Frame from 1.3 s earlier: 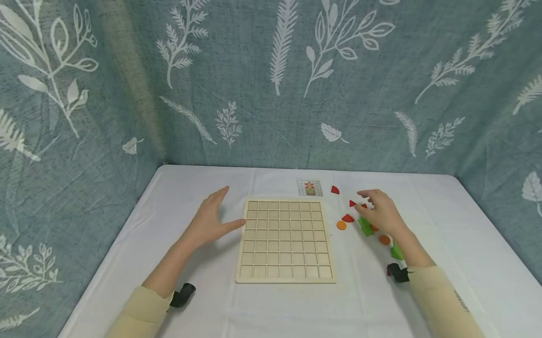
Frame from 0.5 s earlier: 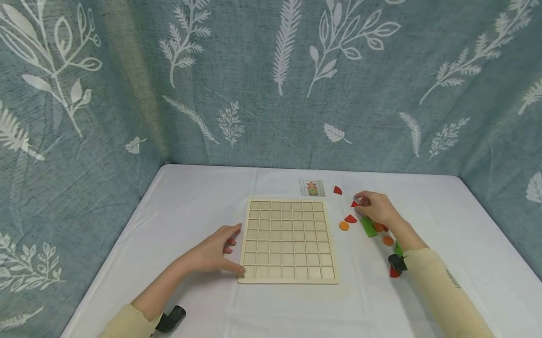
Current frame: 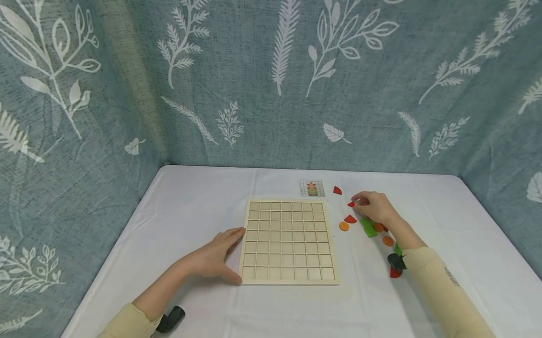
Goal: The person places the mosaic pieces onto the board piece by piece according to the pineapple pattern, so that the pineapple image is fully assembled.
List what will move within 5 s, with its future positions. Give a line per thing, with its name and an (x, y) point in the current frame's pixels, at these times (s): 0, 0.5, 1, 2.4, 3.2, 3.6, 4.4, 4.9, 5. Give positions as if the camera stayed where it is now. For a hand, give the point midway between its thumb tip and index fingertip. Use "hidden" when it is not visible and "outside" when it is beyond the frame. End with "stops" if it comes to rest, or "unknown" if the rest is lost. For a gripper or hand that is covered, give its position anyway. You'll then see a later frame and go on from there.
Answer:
red triangle tile: (351, 204) (351, 204) (333, 202) (286, 216) stops
right hand: (340, 203) (340, 204) (325, 202) (277, 213) (313, 198) (332, 198) (360, 195) (354, 205) (353, 205)

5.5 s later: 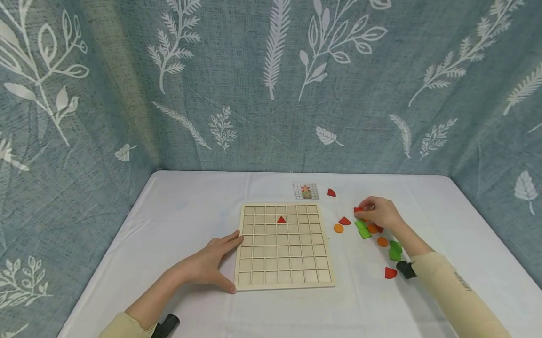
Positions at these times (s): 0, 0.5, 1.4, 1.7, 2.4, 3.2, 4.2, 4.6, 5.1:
red quarter-circle tile: (358, 209) (357, 210) (327, 206) (310, 212) (293, 227) stops
red quarter-circle tile: (390, 273) (390, 273) (375, 287) stops
right hand: (344, 210) (343, 211) (313, 207) (297, 213) (279, 227) (281, 226) (333, 211) (355, 210) (360, 210)

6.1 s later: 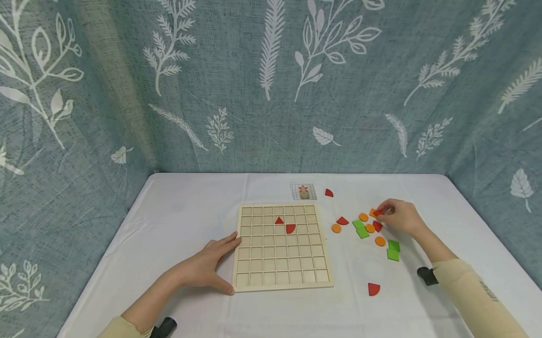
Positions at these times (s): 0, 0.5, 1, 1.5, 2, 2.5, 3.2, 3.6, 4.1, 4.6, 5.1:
orange square tile: (373, 213) (374, 213) (371, 210) (367, 212) (365, 210) (346, 206) (292, 220) (280, 230) stops
right hand: (363, 213) (366, 214) (360, 214) (358, 212) (357, 212) (338, 207) (287, 220) (274, 228) (272, 228) (285, 222) (327, 212)

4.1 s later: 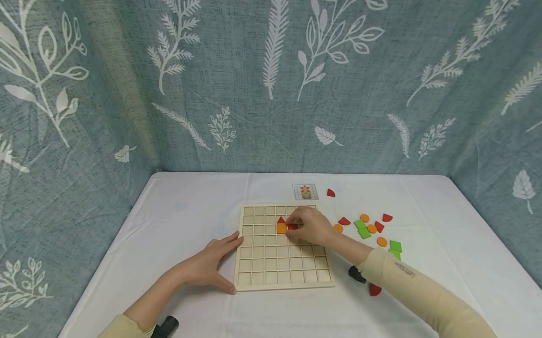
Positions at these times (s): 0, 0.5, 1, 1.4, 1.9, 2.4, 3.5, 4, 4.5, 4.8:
red quarter-circle tile: (344, 222) (344, 222) (344, 222) (344, 221) (345, 221) (343, 222) (287, 224) (274, 227) stops
right hand: (274, 228) (288, 221) (329, 212) (333, 219) (331, 220) (332, 222) (279, 224) (265, 229) stops

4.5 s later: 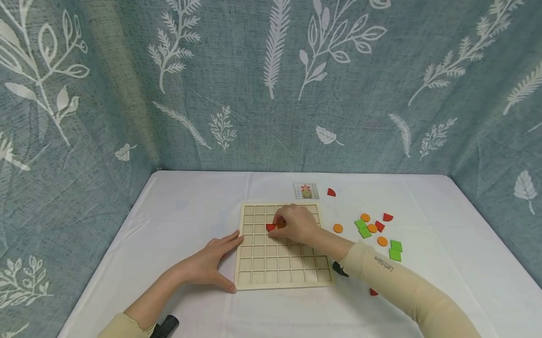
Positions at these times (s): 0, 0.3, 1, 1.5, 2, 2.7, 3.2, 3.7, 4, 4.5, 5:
orange circle tile: (338, 228) (338, 228) hidden hidden (338, 226) (338, 227) (303, 228) (284, 237) stops
right hand: (262, 229) (263, 227) (283, 218) (312, 218) (324, 222) (325, 226) (292, 228) (273, 236) (273, 238) (290, 219) (317, 195)

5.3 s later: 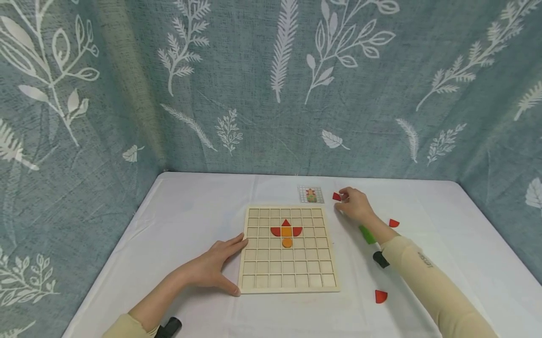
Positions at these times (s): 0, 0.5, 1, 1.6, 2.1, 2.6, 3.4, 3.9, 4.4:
red quarter-circle tile: (337, 196) (334, 197) (333, 197) (334, 198) (334, 199) (327, 204) (311, 228) (301, 240) (299, 242)
right hand: (325, 197) (322, 195) (321, 196) (322, 198) (323, 198) (316, 203) (300, 227) (289, 239) (288, 240)

